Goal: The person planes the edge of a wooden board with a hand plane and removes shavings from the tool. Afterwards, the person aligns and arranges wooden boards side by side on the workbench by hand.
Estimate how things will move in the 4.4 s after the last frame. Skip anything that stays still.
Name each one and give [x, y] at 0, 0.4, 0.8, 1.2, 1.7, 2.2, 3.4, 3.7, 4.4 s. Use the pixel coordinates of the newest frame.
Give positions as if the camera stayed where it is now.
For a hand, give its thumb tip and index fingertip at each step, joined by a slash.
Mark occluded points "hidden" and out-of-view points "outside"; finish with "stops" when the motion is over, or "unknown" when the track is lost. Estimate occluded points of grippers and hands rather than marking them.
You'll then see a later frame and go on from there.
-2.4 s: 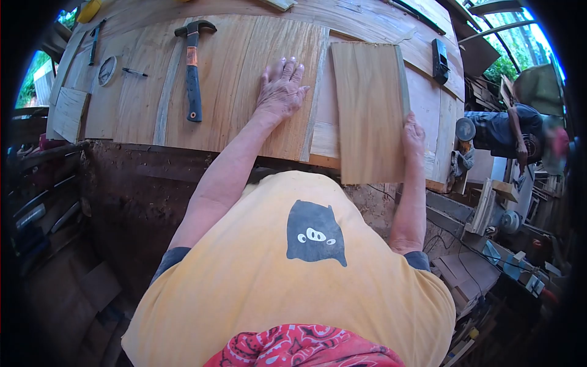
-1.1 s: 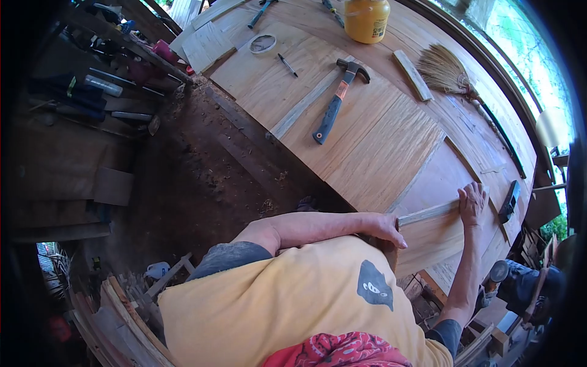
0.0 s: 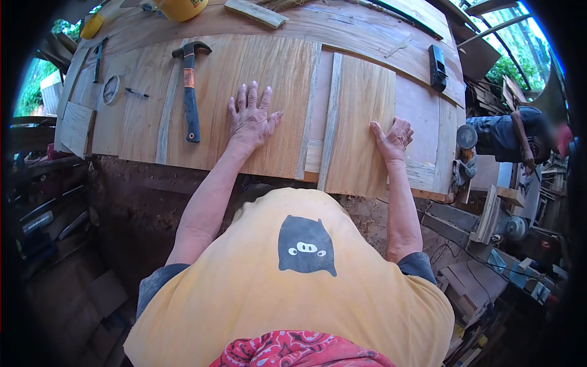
pale wooden board with a straight grey edge stripe: [360, 124] [357, 120] [354, 116] [353, 115] [351, 115] [354, 113] [351, 115] [356, 115] [316, 97]
right hand: [370, 125]/[394, 119] [373, 118]/[393, 119] [365, 152]/[382, 164] [363, 152]/[382, 160] [365, 153]/[382, 159] [369, 150]/[379, 158] [376, 143]/[376, 157] [387, 146]/[382, 162] [349, 110]/[349, 118]

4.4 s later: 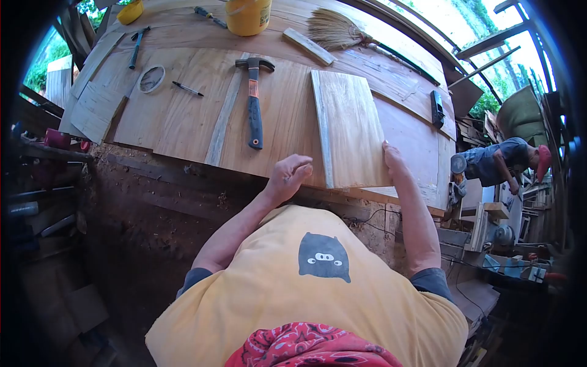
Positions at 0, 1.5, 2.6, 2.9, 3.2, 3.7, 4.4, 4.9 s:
pale wooden board with a straight grey edge stripe: [349, 128] [323, 123] stops
golden-brown grained board with a wavy pale edge: [97, 61] [97, 61] [92, 65] [127, 65] [134, 89] [202, 108] [392, 165] [374, 156]
left hand: [308, 168]/[310, 162] [71, 97]/[69, 100] [65, 70]/[65, 69] [99, 80]/[100, 67] [114, 107]/[115, 94] [147, 142]/[145, 110] [322, 146]/[314, 122] [321, 145]/[313, 121]
right hand: [385, 138]/[380, 146] [124, 128]/[123, 119] [116, 128]/[115, 120] [112, 96]/[116, 104] [123, 81]/[123, 86] [218, 116]/[212, 98] [423, 181]/[415, 174] [400, 156]/[408, 168]

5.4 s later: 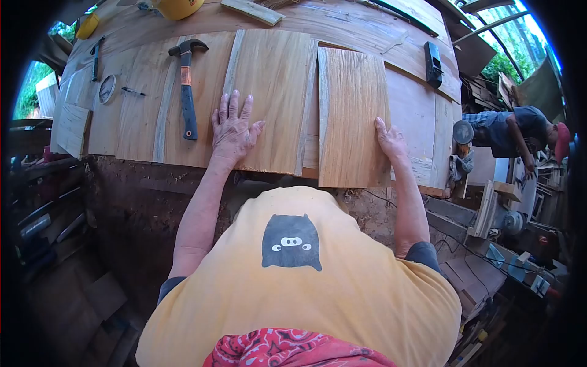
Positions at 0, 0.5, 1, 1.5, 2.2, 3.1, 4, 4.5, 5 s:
pale wooden board with a straight grey edge stripe: [270, 99] [270, 99] [270, 99] [270, 99] [270, 99] [258, 87] stops
golden-brown grained board with a wavy pale edge: [354, 116] [344, 111] [341, 111] [349, 112] [378, 101] [391, 121] [434, 138] [366, 126] [352, 123]
left hand: [259, 122]/[248, 96] [260, 123]/[246, 98] [254, 135]/[237, 113] [256, 135]/[238, 113] [255, 134]/[236, 112] [276, 130]/[287, 104] [419, 133]/[404, 114] [337, 145]/[322, 145] [304, 193]/[318, 158]
right hand: [378, 118]/[389, 134] [365, 137]/[381, 141] [357, 127]/[379, 133] [377, 128]/[371, 131] [408, 116]/[397, 111] [418, 141]/[416, 140] [513, 221]/[510, 226] [394, 137]/[388, 149] [368, 137]/[387, 139]

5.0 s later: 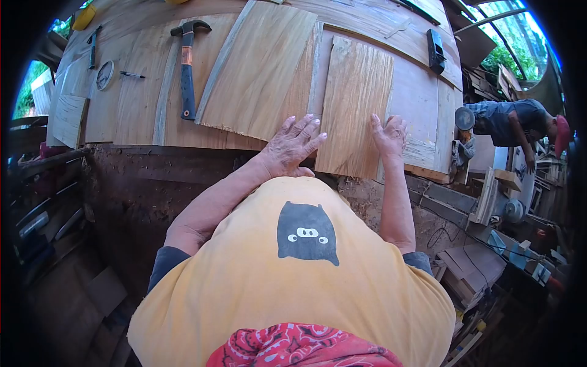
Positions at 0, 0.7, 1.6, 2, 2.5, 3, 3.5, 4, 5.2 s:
golden-brown grained board with a wavy pale edge: [356, 106] [352, 101] [349, 92] [346, 92] [346, 92] [343, 93] [346, 93] [348, 92] [377, 12]
left hand: [311, 172]/[325, 136] [320, 172]/[333, 142] [317, 157]/[321, 129] [307, 102]/[308, 81] [292, 72]/[283, 49] [290, 72]/[282, 50] [286, 70]/[281, 50] stops
right hand: [374, 118]/[392, 120] [372, 106]/[392, 113] [363, 92]/[389, 98] [363, 91]/[386, 99] [367, 96]/[388, 99] [367, 97]/[387, 100] [374, 105]/[390, 110] [380, 96]/[381, 103] [398, 17]/[390, 13]

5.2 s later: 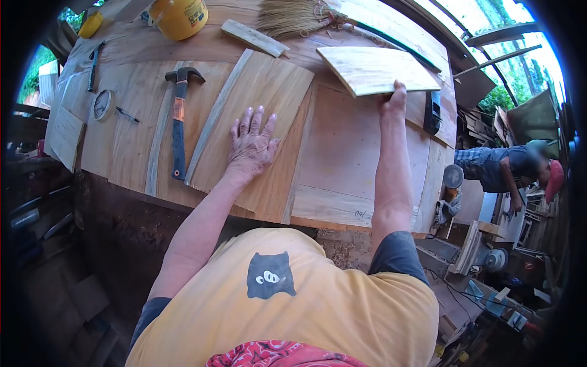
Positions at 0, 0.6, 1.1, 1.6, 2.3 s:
pale wooden board with a straight grey edge stripe: [250, 127] [249, 129] [261, 133] [325, 161] [350, 179]
left hand: [273, 141]/[272, 116] [262, 136]/[255, 114] [226, 128]/[214, 118] [293, 186]/[292, 160] [309, 152]/[307, 122]
right hand: [399, 78]/[391, 72] [295, 160]/[299, 159] [274, 183]/[289, 181] [348, 191]/[353, 204] [363, 223]/[376, 227]

